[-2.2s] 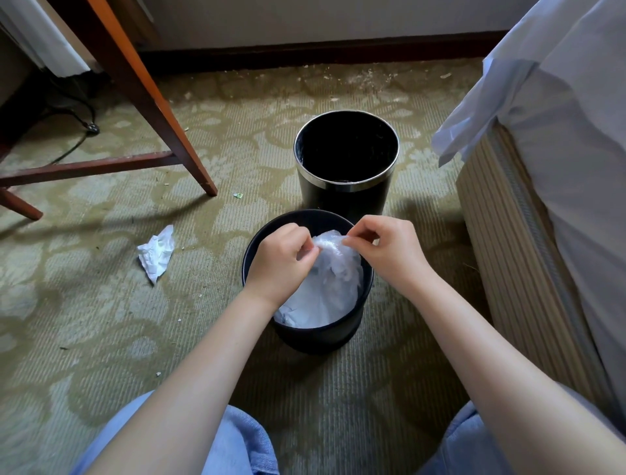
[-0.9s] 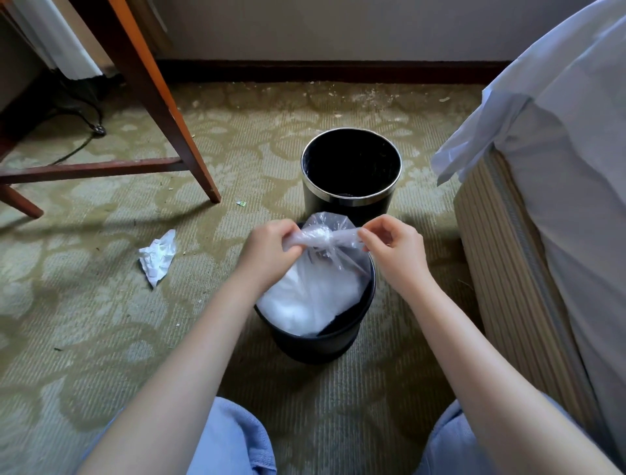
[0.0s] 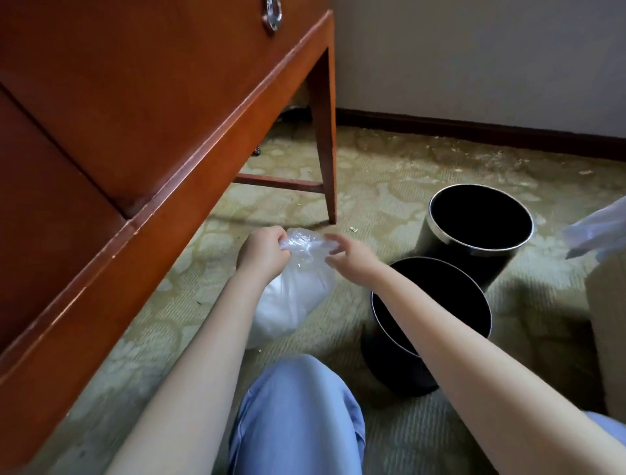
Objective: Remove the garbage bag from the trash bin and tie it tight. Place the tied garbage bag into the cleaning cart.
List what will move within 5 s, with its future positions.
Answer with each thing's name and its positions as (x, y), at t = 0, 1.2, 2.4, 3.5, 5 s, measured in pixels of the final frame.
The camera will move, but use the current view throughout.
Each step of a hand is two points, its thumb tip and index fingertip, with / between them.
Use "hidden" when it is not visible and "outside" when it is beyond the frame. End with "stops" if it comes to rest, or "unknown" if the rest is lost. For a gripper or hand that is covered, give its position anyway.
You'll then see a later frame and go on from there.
filled clear garbage bag: (291, 284) (292, 368) (292, 368) hidden hidden
left hand: (279, 249)/(284, 246) (323, 248)/(319, 248) unknown
right hand: (329, 258)/(324, 236) (357, 225)/(346, 223) unknown

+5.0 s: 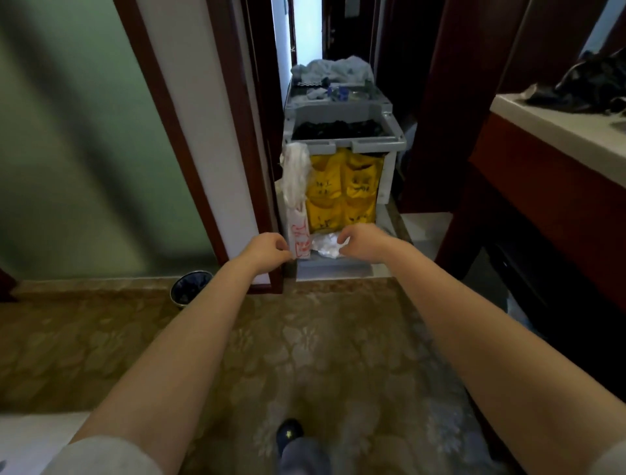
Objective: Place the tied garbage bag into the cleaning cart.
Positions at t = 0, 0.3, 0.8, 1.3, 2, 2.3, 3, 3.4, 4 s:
empty clear plastic garbage bag: hidden hidden hidden (298, 166) (277, 145) (283, 151) (257, 167) (196, 235) outside
left hand: (293, 251)/(289, 248) (279, 193)/(278, 194) (288, 167)/(286, 169) (295, 167)/(285, 166) (277, 128)/(279, 131) (284, 137)/(285, 140) (250, 163)/(251, 168) (187, 234)/(196, 239) outside
right hand: (340, 247)/(337, 241) (320, 187)/(319, 189) (310, 155)/(307, 156) (303, 150)/(295, 149) (305, 149)/(296, 142) (304, 149)/(294, 144) (262, 162)/(244, 145) (191, 213)/(175, 215) outside

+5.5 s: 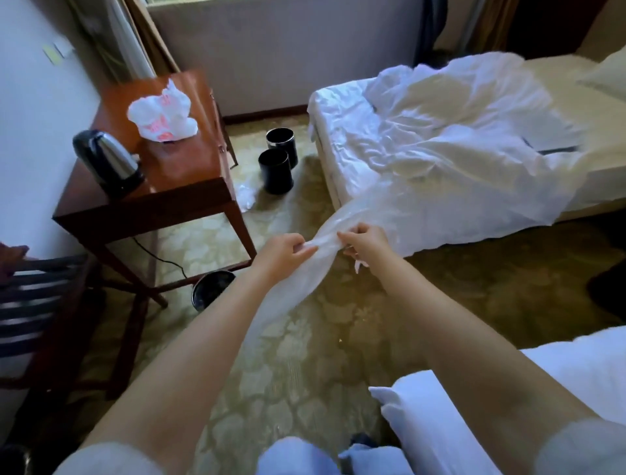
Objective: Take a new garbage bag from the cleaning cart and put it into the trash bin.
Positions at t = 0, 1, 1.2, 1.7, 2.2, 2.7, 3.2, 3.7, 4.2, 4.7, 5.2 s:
empty clear plastic garbage bag: (318, 250) (274, 76) (273, 58) (266, 60) (271, 87) (275, 130) (272, 141) (274, 148) stops
left hand: (314, 245)/(296, 257) (278, 90)/(273, 83) (273, 76)/(269, 75) (258, 69)/(254, 72) (264, 98)/(260, 96) (269, 140)/(267, 143) (270, 151)/(270, 154) (263, 154)/(262, 158) (264, 152)/(263, 154) (268, 143)/(267, 147) (269, 146)/(269, 149)
right hand: (338, 231)/(342, 238) (278, 77)/(283, 79) (276, 60)/(280, 60) (261, 66)/(267, 68) (271, 97)/(274, 98) (277, 140)/(278, 138) (276, 152)/(277, 150) (281, 153)/(284, 150) (283, 150)/(286, 149) (278, 144)/(280, 145) (280, 142)/(283, 143)

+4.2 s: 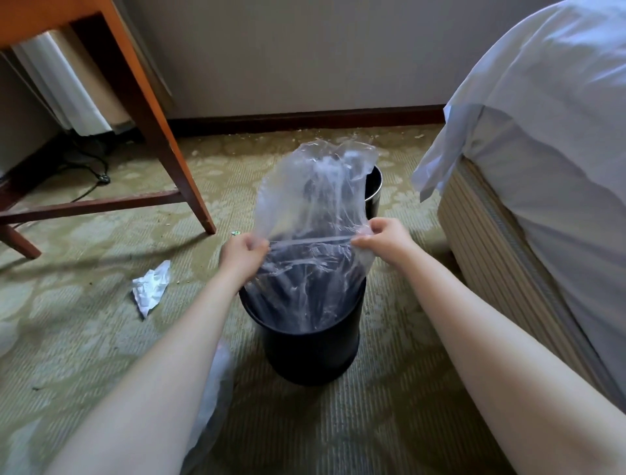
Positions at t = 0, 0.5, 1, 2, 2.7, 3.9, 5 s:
empty clear plastic garbage bag: (310, 235) (313, 251) (316, 255) (311, 273) (296, 268) (314, 257) (308, 267)
left hand: (267, 242)/(265, 250) (288, 215)/(282, 227) (292, 225)/(289, 238) (319, 226)/(309, 240) (243, 239)/(249, 234) (262, 273)/(259, 281) (266, 283)/(276, 276)
right hand: (348, 243)/(360, 241) (329, 223)/(337, 228) (339, 215)/(350, 219) (329, 270)/(335, 266) (332, 246)/(340, 256) (365, 252)/(359, 251) (332, 276)/(335, 275)

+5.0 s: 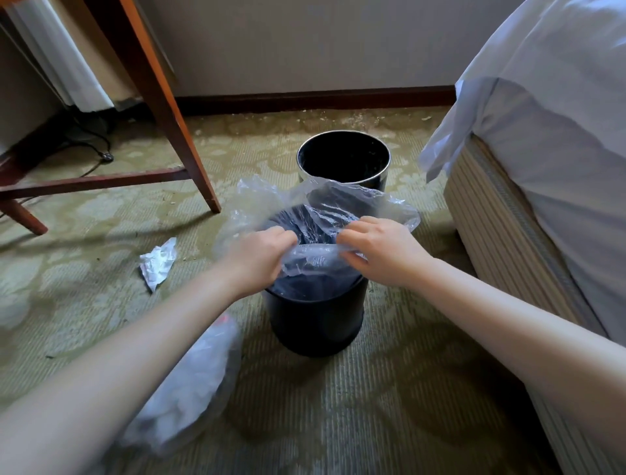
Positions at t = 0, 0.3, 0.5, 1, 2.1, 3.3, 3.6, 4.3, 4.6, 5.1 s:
empty clear plastic garbage bag: (318, 238) (321, 245) (318, 265) (318, 265) (315, 257) (311, 259) (315, 263) stops
left hand: (276, 253)/(286, 247) (282, 303)/(275, 308) (280, 318)/(279, 317) (310, 311)/(304, 289) (298, 223)/(280, 211) (313, 310)/(296, 295) (297, 314)/(289, 320) (308, 300)/(296, 303) (302, 323)/(281, 309) (268, 248)/(251, 252)
right hand: (342, 246)/(344, 247) (348, 293)/(356, 297) (358, 323)/(360, 323) (344, 303)/(340, 286) (321, 218)/(333, 186) (329, 269)/(342, 252) (341, 322)/(344, 313) (341, 296)/(334, 265) (339, 313)/(349, 297) (295, 302)/(305, 283)

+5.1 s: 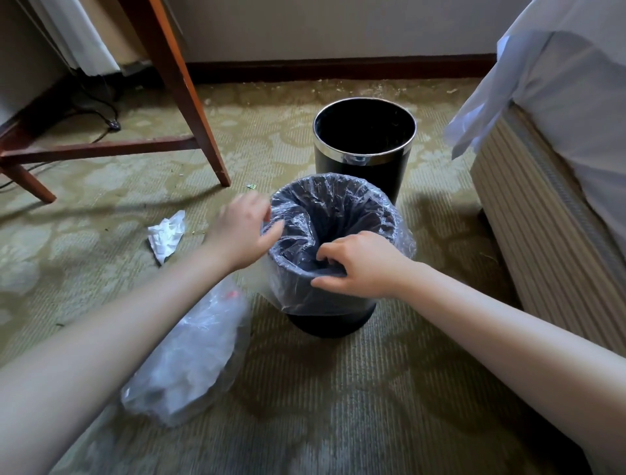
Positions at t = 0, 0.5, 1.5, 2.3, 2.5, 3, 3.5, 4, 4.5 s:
left hand: (282, 221)/(264, 225) (295, 204)/(289, 223) (300, 243)/(291, 250) (322, 182)/(310, 160) (327, 192)/(308, 184) (309, 194)/(287, 183) (325, 217)/(322, 208) (303, 239)/(310, 249) (311, 189)/(320, 194)
right hand: (310, 280)/(320, 260) (297, 282)/(311, 277) (331, 235)/(342, 243) (353, 179)/(367, 160) (340, 186)/(356, 185) (346, 186)/(364, 175) (343, 204)/(343, 193) (344, 259)/(340, 253) (351, 189)/(344, 193)

